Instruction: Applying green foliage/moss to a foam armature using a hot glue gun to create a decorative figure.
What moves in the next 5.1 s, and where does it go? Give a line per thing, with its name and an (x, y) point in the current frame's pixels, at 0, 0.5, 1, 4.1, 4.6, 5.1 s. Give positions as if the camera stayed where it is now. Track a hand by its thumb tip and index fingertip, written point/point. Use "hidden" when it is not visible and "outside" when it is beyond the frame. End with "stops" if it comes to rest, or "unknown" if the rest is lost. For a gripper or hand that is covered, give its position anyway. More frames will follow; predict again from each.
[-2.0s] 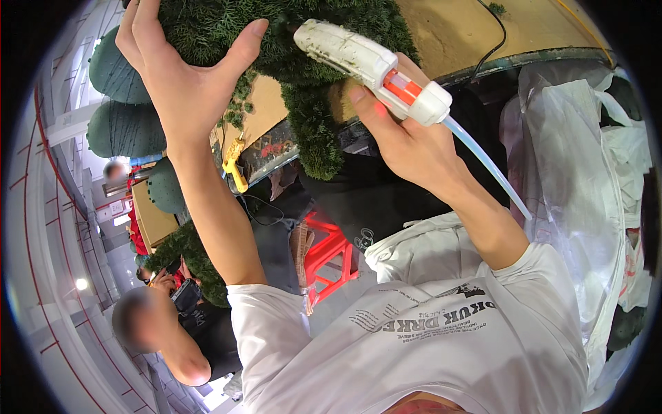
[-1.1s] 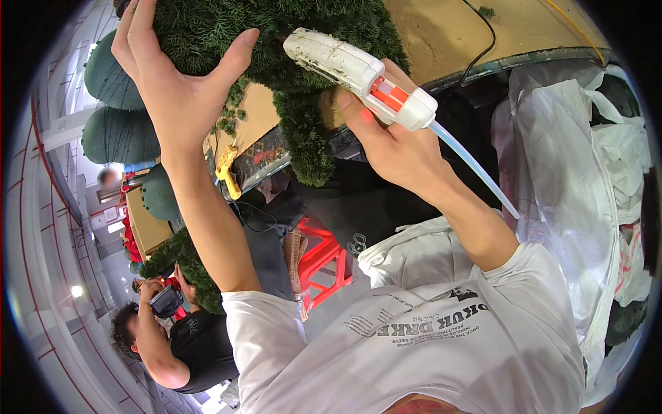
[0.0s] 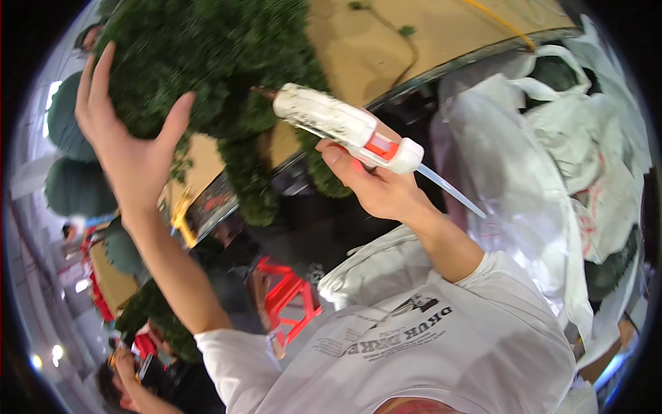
white hot glue gun: (350, 129) (463, 23) (453, 32) stops
small green foliage sprig: hidden hidden hidden (230, 82) (243, 77) (233, 80)
left hand: (189, 88)/(117, 42) (198, 252)/(205, 241) (303, 252)/(307, 249) outside unknown
right hand: (325, 155)/(323, 144) (455, 19)/(451, 31) outside (234, 90)/(233, 90) (243, 89)/(243, 83) (231, 90)/(231, 91)

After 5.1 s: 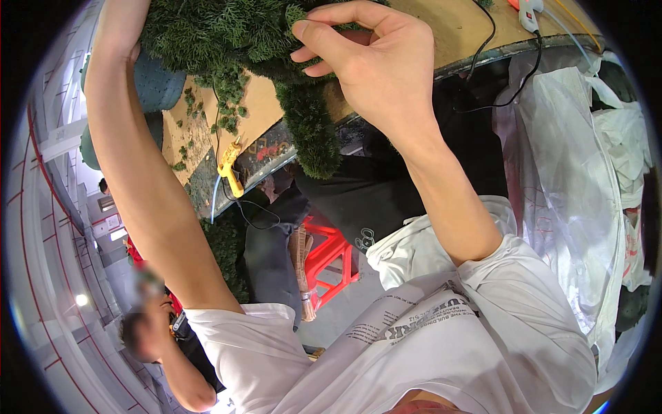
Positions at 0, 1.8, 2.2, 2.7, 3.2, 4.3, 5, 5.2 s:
white hot glue gun: (529, 11) (529, 11) (529, 11) (529, 11) (529, 11) (529, 11) outside outside
right hand: (293, 27)/(292, 30) (276, 25)/(300, 39) (271, 37)/(289, 42) (286, 33)/(295, 33) (268, 39)/(294, 38) (303, 17)/(325, 17) (527, 8)/(529, 13) outside/(540, 11)

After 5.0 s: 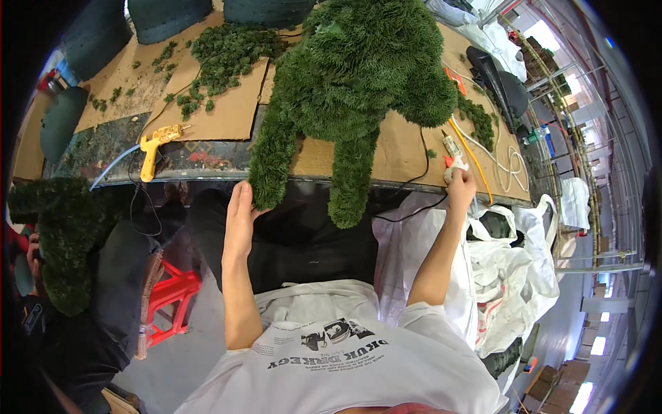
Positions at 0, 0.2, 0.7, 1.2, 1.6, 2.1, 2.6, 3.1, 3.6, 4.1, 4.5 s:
white hot glue gun: (455, 159) (457, 153) (458, 150) (493, 203) (440, 188) (436, 176) (435, 174) (436, 174) (433, 174) stops
left hand: (244, 183)/(260, 179) (253, 182)/(263, 184) (291, 214)/(293, 204) (282, 215)/(300, 210) (284, 215)/(299, 212) (290, 216)/(304, 214) (294, 219)/(306, 221) (294, 220)/(307, 220) (294, 222)/(303, 224) stops
right hand: (454, 168)/(452, 171) (451, 156)/(459, 172) (459, 158)/(461, 170) (473, 222)/(469, 200) (415, 191)/(411, 182) (413, 174)/(410, 177) stops

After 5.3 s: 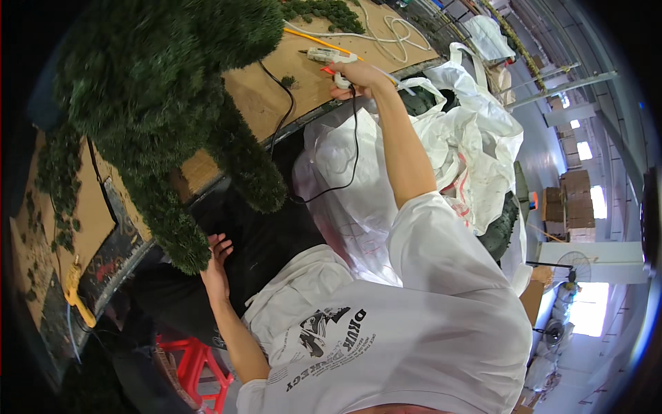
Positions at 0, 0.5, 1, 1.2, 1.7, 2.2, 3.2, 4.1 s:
small green foliage sprig: hidden hidden (350, 14) (361, 17) (269, 235) (265, 277) (247, 191) (166, 114)
left hand: (207, 245)/(215, 235) (204, 245)/(214, 237) (211, 241)/(218, 233) (216, 242)/(220, 232) (270, 283)/(254, 262) (259, 294)/(251, 295) (222, 278)/(214, 287) (135, 291)/(118, 263)
right hand: (330, 63)/(331, 78) (327, 28)/(335, 23) (353, 11)/(346, 6) (370, 12)/(364, 6) (272, 244)/(266, 223) (271, 285)/(256, 272) (249, 199)/(252, 174) (162, 115)/(172, 109)

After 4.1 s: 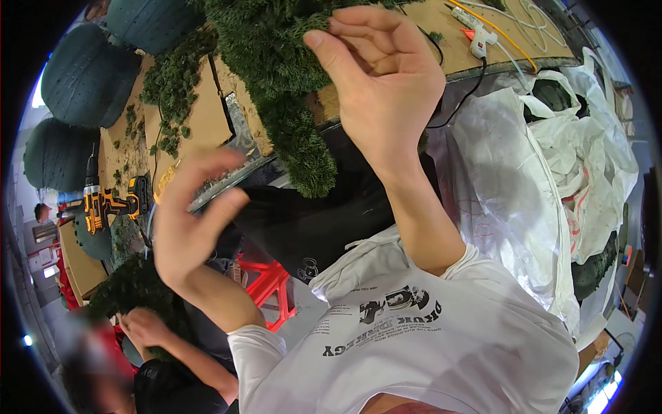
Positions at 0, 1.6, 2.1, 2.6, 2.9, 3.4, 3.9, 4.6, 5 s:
right hand: (309, 26)/(321, 22) (332, 18)/(349, 17) (326, 14)/(356, 22) (311, 3)/(357, 26) outside/(372, 17) outside/(365, 13) (331, 3)/(361, 18) (482, 53)/(495, 68) (471, 45)/(487, 60)

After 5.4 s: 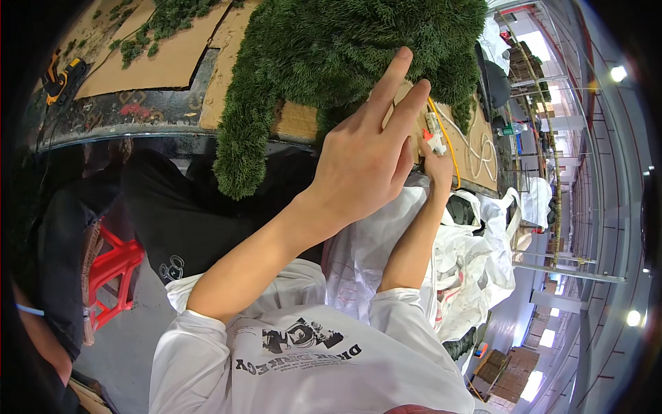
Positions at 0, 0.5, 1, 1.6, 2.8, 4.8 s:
white hot glue gun: (435, 136) (483, 150) (500, 160) (443, 120) (447, 119) (454, 118)
left hand: (400, 142)/(420, 86) (398, 134)/(425, 89) (391, 137)/(417, 91) (389, 135)/(417, 92) (385, 134)/(412, 91) unknown
right hand: (421, 139)/(427, 152) (470, 170)/(467, 160) (488, 177)/(493, 150) (466, 154)/(468, 119) (466, 153)/(470, 119) (472, 147)/(475, 131)

